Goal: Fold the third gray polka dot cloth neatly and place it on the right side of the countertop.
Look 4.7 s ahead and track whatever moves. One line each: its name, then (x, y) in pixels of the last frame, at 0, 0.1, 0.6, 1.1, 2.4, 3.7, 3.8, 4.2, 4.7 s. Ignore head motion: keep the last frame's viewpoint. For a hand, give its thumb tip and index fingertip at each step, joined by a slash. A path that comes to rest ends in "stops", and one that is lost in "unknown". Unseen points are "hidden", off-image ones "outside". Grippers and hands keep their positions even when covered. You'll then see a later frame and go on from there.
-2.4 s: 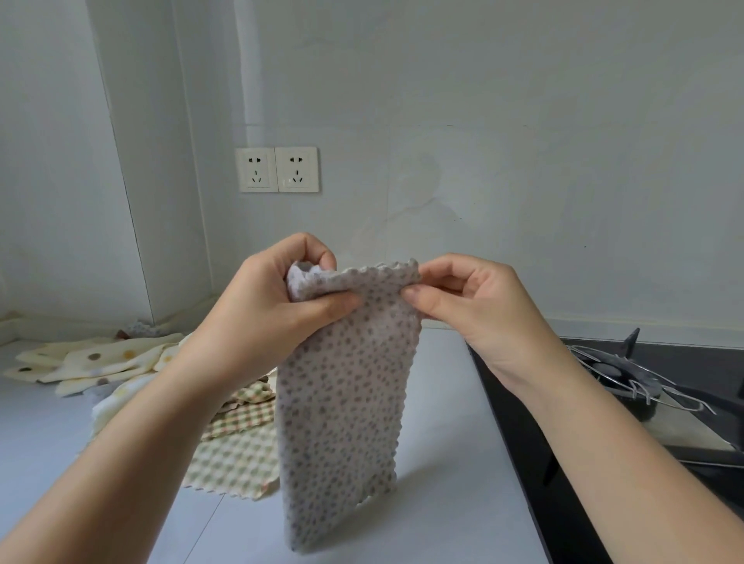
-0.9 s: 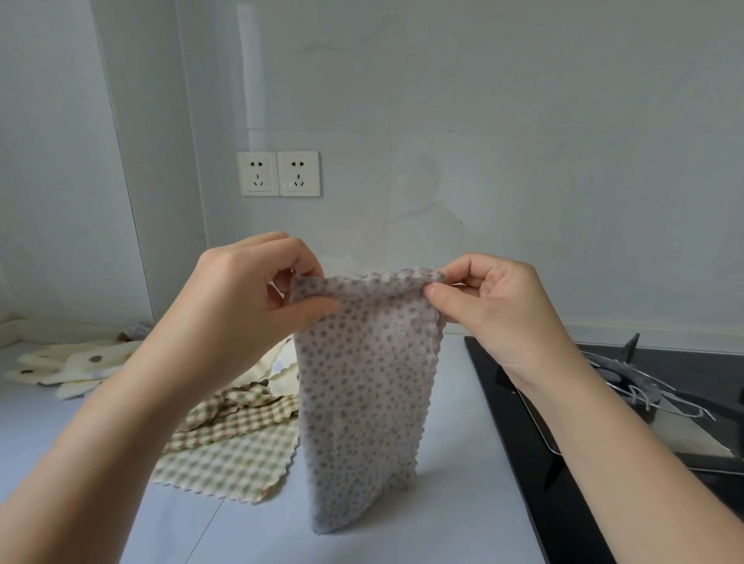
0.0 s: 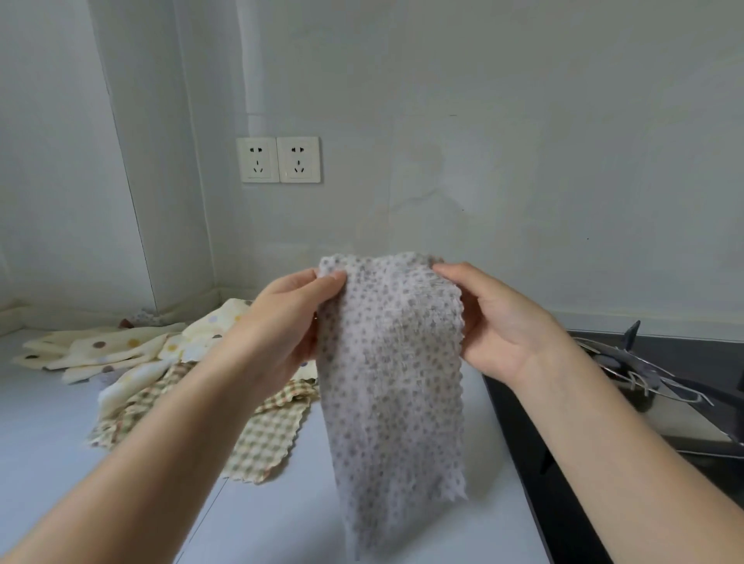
gray polka dot cloth: (393, 390) (377, 401) (401, 378) (406, 417) (393, 421) (377, 421) (375, 423) (372, 425) (398, 449)
left hand: (345, 278)/(364, 289) (336, 277)/(355, 289) (364, 305)/(375, 332) (370, 352)/(380, 366) (372, 387)/(372, 378) (367, 385)/(344, 375) (369, 386)/(344, 376) (384, 370)/(337, 368) (369, 348)/(371, 358)
right hand: (423, 267)/(421, 264) (419, 270)/(414, 298) (410, 307)/(394, 315) (424, 358)/(415, 356) (427, 376)/(429, 330) (431, 385)/(437, 382) (432, 388)/(426, 387) (426, 381)/(435, 386) (430, 409)/(419, 404)

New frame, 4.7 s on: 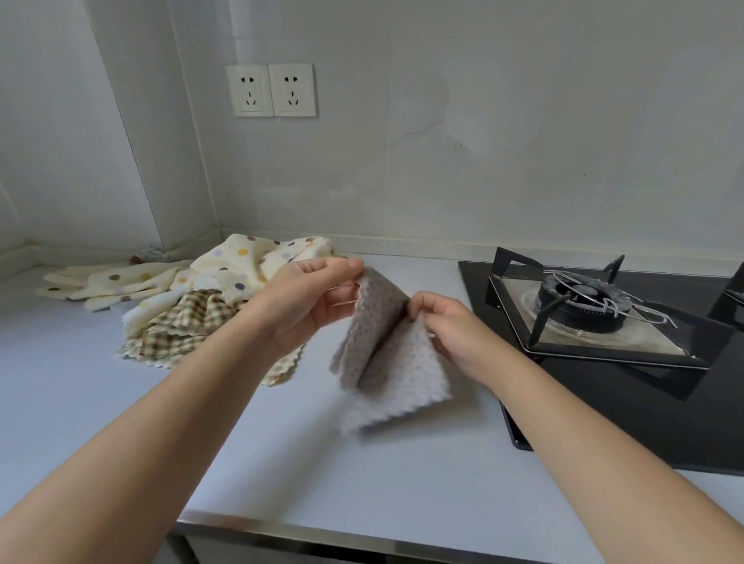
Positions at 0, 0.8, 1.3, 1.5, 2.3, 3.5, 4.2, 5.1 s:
gray polka dot cloth: (389, 355) (392, 416) (393, 414) (383, 413) (364, 412) (412, 226) (535, 83) (432, 139)
left hand: (363, 267)/(365, 276) (348, 419)/(341, 407) (342, 431)/(346, 426) (298, 400)/(302, 404) (274, 421)/(280, 418) (330, 207)/(337, 195) (408, 57)/(402, 33) (350, 90)/(341, 107)
right hand: (420, 327)/(409, 320) (431, 400)/(428, 386) (462, 415)/(448, 418) (454, 395)/(439, 393) (457, 444)/(434, 438) (480, 182)/(472, 177) (615, 55)/(627, 49) (534, 129)/(527, 121)

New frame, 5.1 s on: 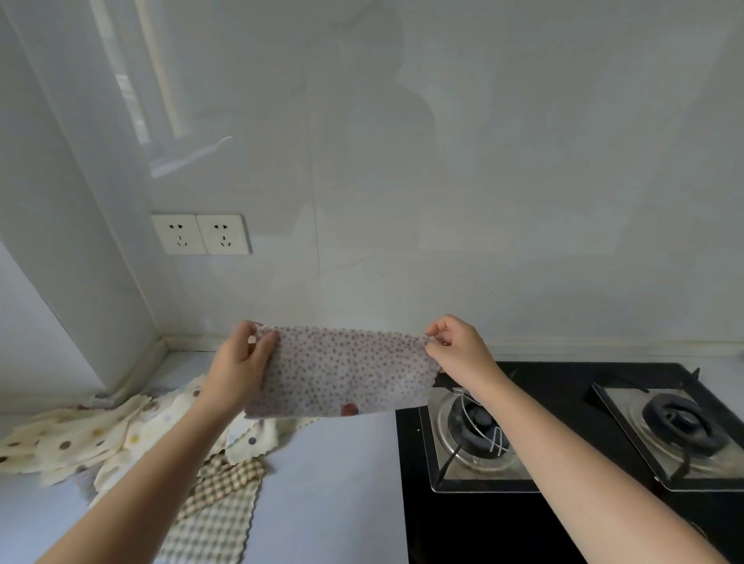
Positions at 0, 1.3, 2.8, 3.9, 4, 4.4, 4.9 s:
gray polka dot cloth: (345, 371) (365, 391) outside outside outside outside outside
left hand: (273, 331)/(266, 346) (298, 336)/(297, 357) outside unknown
right hand: (430, 343)/(423, 338) (441, 368)/(436, 391) outside outside outside outside outside

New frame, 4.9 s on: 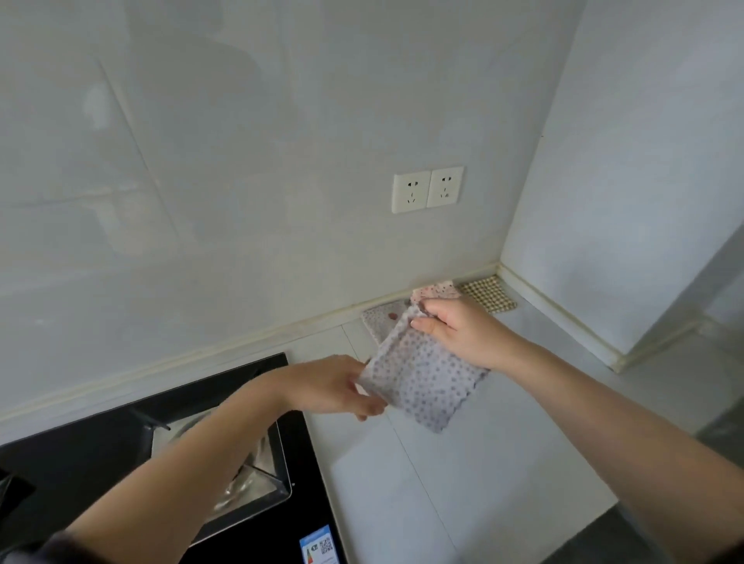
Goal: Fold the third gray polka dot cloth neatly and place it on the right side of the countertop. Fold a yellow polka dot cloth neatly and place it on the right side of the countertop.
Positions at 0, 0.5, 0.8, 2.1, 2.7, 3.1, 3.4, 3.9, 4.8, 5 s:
gray polka dot cloth: (421, 372) (402, 358) (421, 333) (388, 325) (395, 319) (394, 320) (396, 319) (396, 319) hidden hidden
left hand: (387, 407)/(397, 405) (376, 372)/(387, 375) (406, 334)/(406, 337) (366, 310)/(362, 318) (395, 324)/(384, 310) (394, 330)/(380, 313) (372, 352)/(355, 340) outside outside outside
right hand: (410, 320)/(440, 329) (405, 312)/(427, 324) (424, 303)/(440, 314) (406, 308)/(403, 296) (408, 329)/(399, 307) (403, 322)/(397, 300) (397, 342)/(388, 323) outside/(188, 517) outside outside

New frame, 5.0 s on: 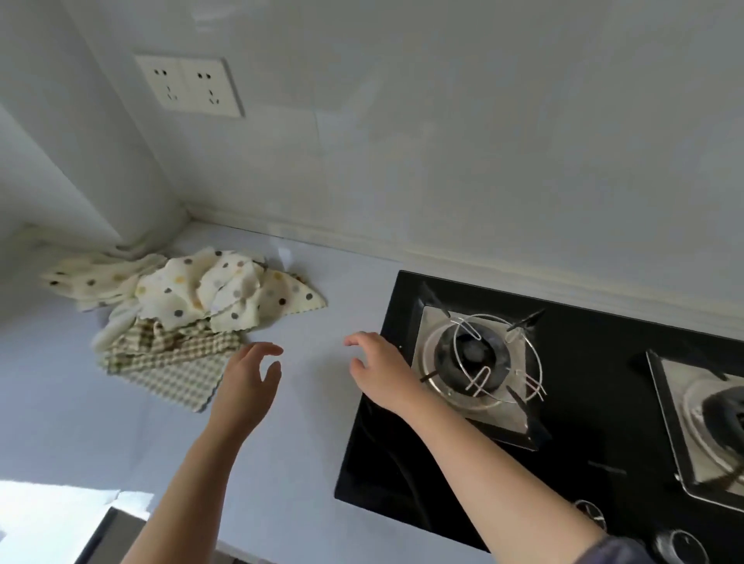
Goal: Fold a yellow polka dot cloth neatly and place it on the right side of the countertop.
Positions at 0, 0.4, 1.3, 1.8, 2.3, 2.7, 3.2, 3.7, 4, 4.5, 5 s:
pale yellow polka dot cloth: (177, 291) (177, 291) (209, 280) (185, 335) (205, 365) (242, 392) (252, 380) (245, 385) (239, 405) (260, 392) (253, 386)
left hand: (274, 368)/(281, 355) (196, 322)/(200, 311) (166, 259)/(168, 272) (170, 309)/(158, 307) (140, 333)/(149, 336) (179, 405)/(181, 400) (190, 449)/(189, 434) (164, 410)/(168, 409) (180, 405)/(181, 410) (202, 361)/(203, 365) (203, 361)/(205, 347)
right hand: (355, 358)/(344, 341) (244, 330)/(246, 314) (180, 301)/(208, 270) (191, 296)/(179, 302) (287, 332)/(266, 332) (290, 420)/(312, 390) (271, 503)/(266, 460) (286, 443)/(277, 438) (294, 433)/(291, 440) (316, 375)/(316, 370) (310, 375)/(320, 355)

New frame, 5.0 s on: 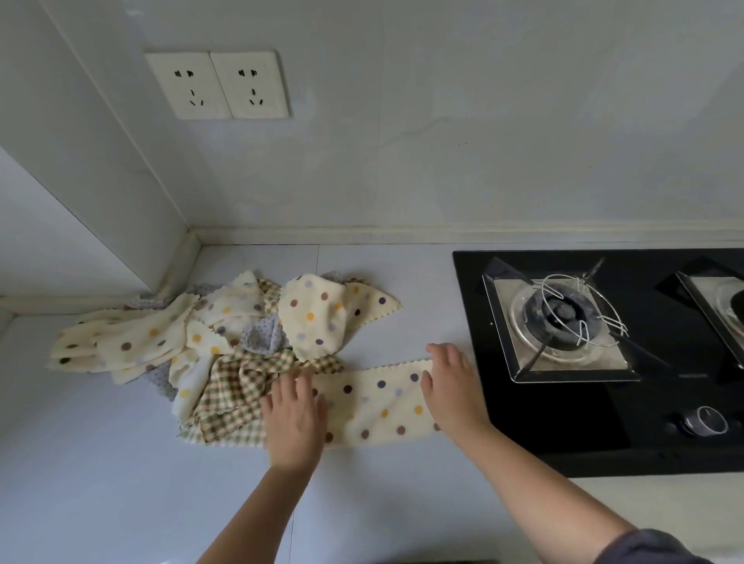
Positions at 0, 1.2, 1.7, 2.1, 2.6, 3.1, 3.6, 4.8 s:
pale yellow polka dot cloth: (372, 404) (375, 406) (404, 405) (408, 427) (421, 432) (429, 436) (424, 420) (442, 387)
left hand: (316, 395)/(308, 380) (327, 418)/(319, 416) (360, 387)/(361, 382) (391, 406)/(382, 401) (398, 424)/(388, 392) (417, 436)/(417, 419) (413, 467)/(419, 449) (404, 390)/(399, 386)
right hand: (428, 375)/(429, 353) (373, 451)/(370, 397) (412, 422)/(407, 406) (423, 437)/(414, 425) (454, 430)/(442, 426) (463, 444)/(473, 413) (474, 469)/(451, 433) (448, 335)/(450, 344)

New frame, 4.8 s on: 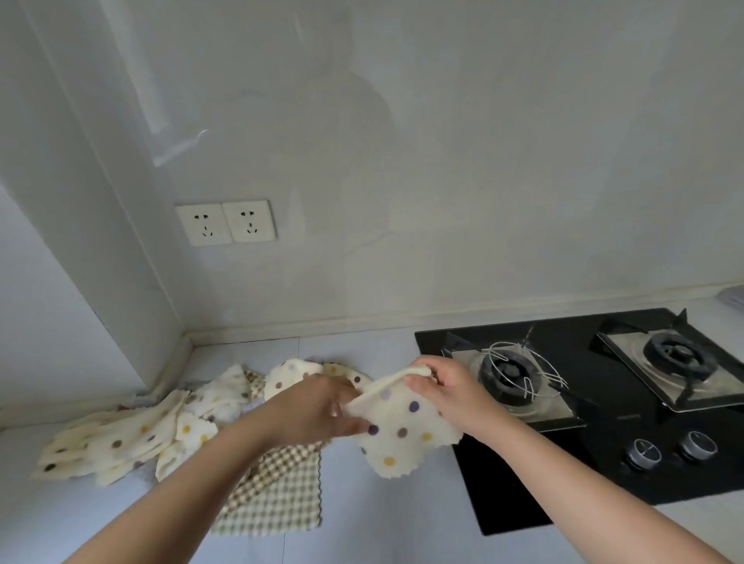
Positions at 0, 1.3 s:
pale yellow polka dot cloth: (401, 421) (409, 382)
left hand: (371, 425)/(368, 425) (385, 409)/(382, 399)
right hand: (401, 378)/(405, 387) (423, 331)/(401, 324)

